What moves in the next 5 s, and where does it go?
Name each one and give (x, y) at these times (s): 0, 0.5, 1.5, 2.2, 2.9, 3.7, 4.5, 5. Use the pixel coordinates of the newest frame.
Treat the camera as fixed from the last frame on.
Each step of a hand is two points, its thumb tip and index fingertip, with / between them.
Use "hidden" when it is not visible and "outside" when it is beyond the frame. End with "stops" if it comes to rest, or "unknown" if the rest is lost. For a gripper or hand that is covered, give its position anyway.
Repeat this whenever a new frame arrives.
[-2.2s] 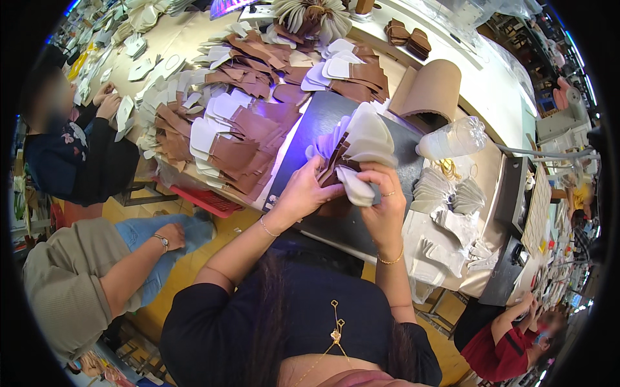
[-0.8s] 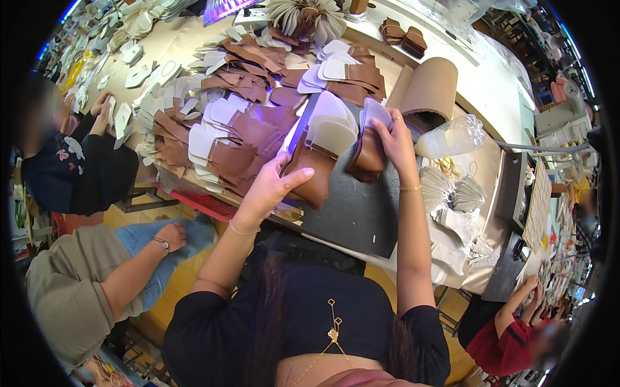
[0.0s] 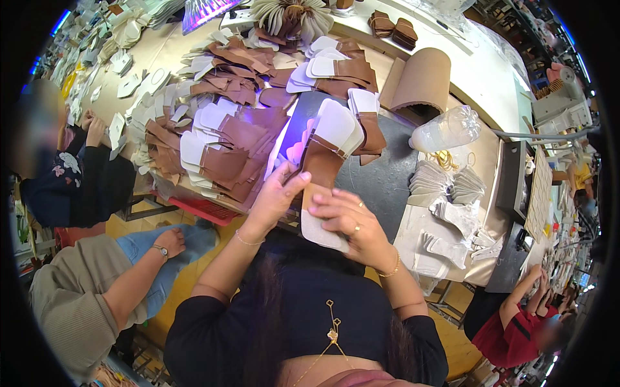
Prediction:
fanned bundle of brown and white leather pieces: (325, 150) (325, 156) (314, 181) (315, 184) (329, 173) (338, 167) (272, 119) (279, 123)
small stack of brown and white leather pieces: (322, 215) (382, 206) (378, 180) stops
thick stack of brown and white leather pieces: hidden hidden (351, 222) (351, 226) (372, 192) (380, 214) (352, 232) (355, 114)
left hand: (306, 172)/(308, 171) (313, 187)/(308, 174) (315, 214)/(321, 192) (319, 214)/(317, 198) (320, 211)/(320, 194) (329, 222)/(336, 169) (288, 153)/(272, 124) (284, 161)/(259, 115)
right hand: (327, 229)/(330, 223) (383, 192)/(391, 180) (348, 228)/(369, 192) (343, 236)/(362, 207) (361, 202)/(402, 146) (393, 166)/(363, 160) (344, 229)/(348, 185) (354, 114)/(358, 97)

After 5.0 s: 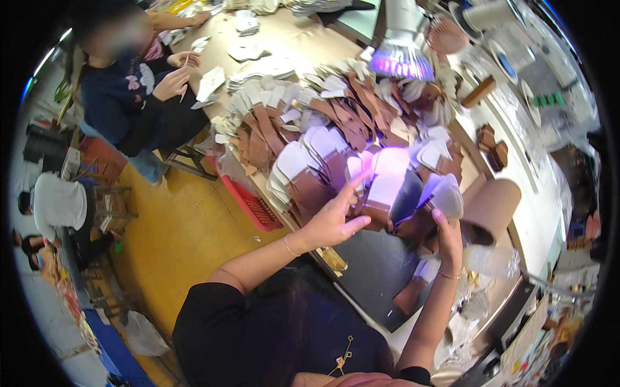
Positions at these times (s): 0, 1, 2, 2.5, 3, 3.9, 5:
fanned bundle of brown and white leather pieces: (381, 189) (389, 208) (385, 221) (394, 250) (397, 255) (391, 252) (390, 257)
small stack of brown and white leather pieces: (417, 285) (417, 285) (417, 285) (426, 288) (440, 291) stops
left hand: (367, 222)/(369, 171) (376, 236)/(390, 214) (372, 245)/(376, 198) (377, 268)/(390, 226) (371, 273)/(392, 248) (372, 269)/(381, 259) (376, 272)/(394, 259)
right hand: (434, 211)/(440, 195) (407, 234)/(437, 208) (445, 307)/(447, 302) (420, 275)/(446, 266) (390, 277)/(403, 265) (422, 282)/(450, 272) (385, 293)/(397, 289)

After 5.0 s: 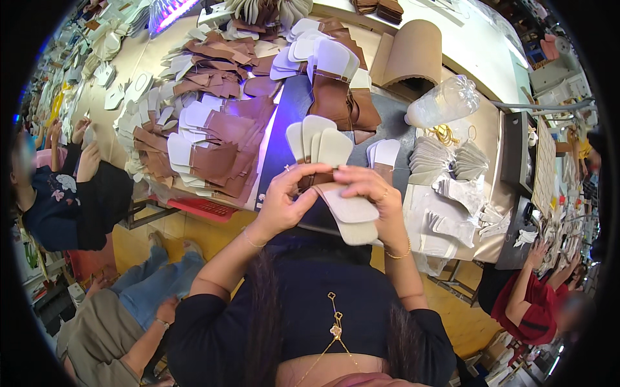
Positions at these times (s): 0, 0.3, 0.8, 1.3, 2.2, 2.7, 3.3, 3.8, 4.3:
clear plastic bottle: (444, 103) (444, 103) (444, 103) (444, 103) (444, 103) (445, 109) (450, 174) (434, 180) (407, 178)
fanned bundle of brown and white leather pieces: (322, 164) (313, 168) (347, 181) (370, 101) stops
small stack of brown and white leather pieces: (383, 160) (383, 160) (383, 160) (383, 160) (368, 179) (347, 179) (339, 175) (336, 174) (330, 176)
left hand: (317, 188)/(325, 164) (305, 178)/(320, 165) (326, 201)/(335, 189) (365, 159)/(366, 137) (342, 218)/(349, 196) (340, 190)/(348, 163) (335, 178)/(337, 165) stops
right hand: (342, 203)/(348, 192) (402, 194)/(404, 174) (346, 189)/(350, 153) (375, 74)/(386, 69) (432, 156)/(457, 143) (425, 107)/(446, 101) (419, 173)/(447, 150) (381, 176)/(410, 151) (363, 179)/(388, 150)

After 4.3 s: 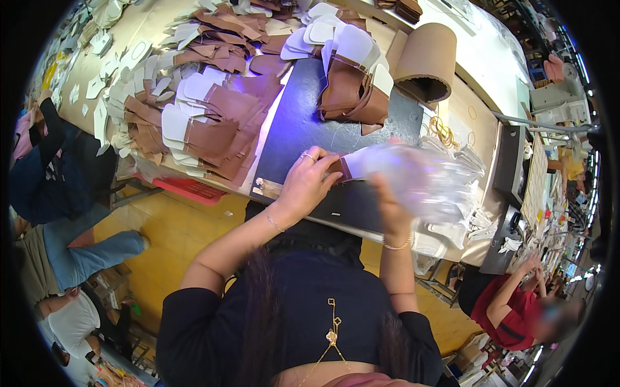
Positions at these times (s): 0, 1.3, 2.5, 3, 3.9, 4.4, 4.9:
clear plastic bottle: (421, 179) (419, 175) (456, 218) (382, 199) (385, 185) (434, 162) (445, 197)
left hand: (338, 175)/(337, 157) (338, 175)/(339, 157) (323, 177)/(333, 175) (324, 189)/(329, 183) (330, 186)/(340, 179) (331, 185)/(341, 174) (325, 189)/(343, 173)
right hand: (369, 175)/(398, 148) (377, 172)/(412, 150) (422, 203)/(454, 184) (348, 200)/(382, 171) (363, 184)/(390, 157) (390, 155)/(420, 134) (399, 188)/(441, 165)

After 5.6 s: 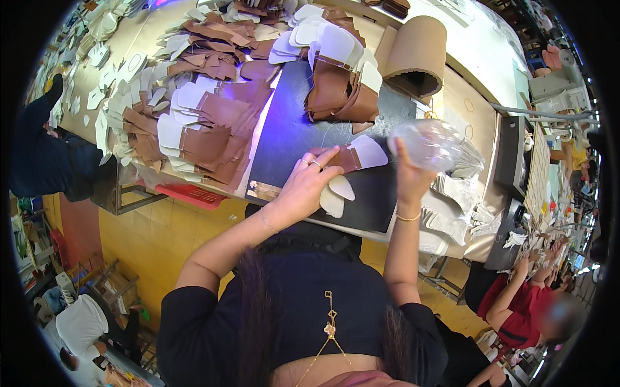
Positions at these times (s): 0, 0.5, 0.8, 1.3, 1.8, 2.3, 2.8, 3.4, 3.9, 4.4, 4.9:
clear plastic bottle: (429, 146) (455, 187) (457, 192) (452, 184) (439, 162) (425, 158) (450, 166) (410, 152) (400, 133) (416, 180) (399, 168)
left hand: (323, 189)/(341, 171) (322, 186)/(343, 167) (325, 184)/(344, 161) (323, 188)/(344, 166) (323, 189)/(346, 173) (326, 186)/(345, 168) (329, 184)/(345, 165) (333, 191)/(345, 170) (336, 184)/(346, 164) (329, 191)/(347, 175) (325, 189)/(348, 174)
right hand: (393, 145)/(417, 133) (422, 173)/(459, 160) (428, 179)/(469, 164) (422, 176)/(459, 155) (395, 155)/(422, 135) (373, 152)/(399, 126) (410, 154)/(447, 136) (375, 150)/(399, 131) (374, 136)/(395, 123) (378, 175)/(411, 150) (381, 162)/(404, 146)

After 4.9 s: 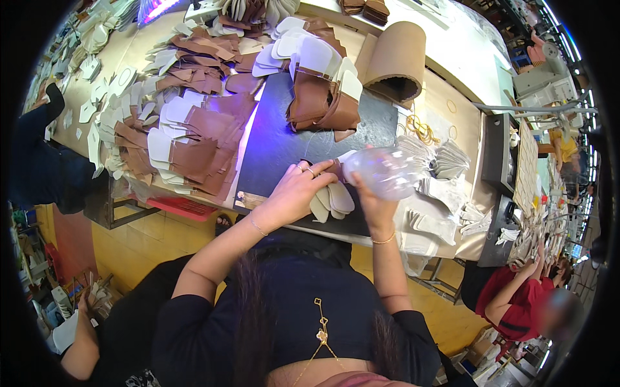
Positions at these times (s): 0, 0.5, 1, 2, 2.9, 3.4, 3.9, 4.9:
clear plastic bottle: (382, 172) (428, 156) (421, 165) (427, 158) (450, 168) hidden hidden hidden
small stack of brown and white leather pieces: (333, 176) (335, 174) (333, 173) (346, 165) (281, 142) (235, 101) (233, 106) (230, 114)
left hand: (311, 197)/(333, 181) (316, 194)/(335, 175) (318, 202)/(337, 185) (331, 180)/(334, 157) (268, 149)/(247, 109) (235, 112)/(202, 95) (220, 104)/(195, 101) (205, 102)/(182, 70)
right hand: (363, 167)/(386, 150) (392, 151)/(417, 141) (381, 164)/(409, 145) (400, 157)/(424, 145) (439, 169)/(451, 151) unknown

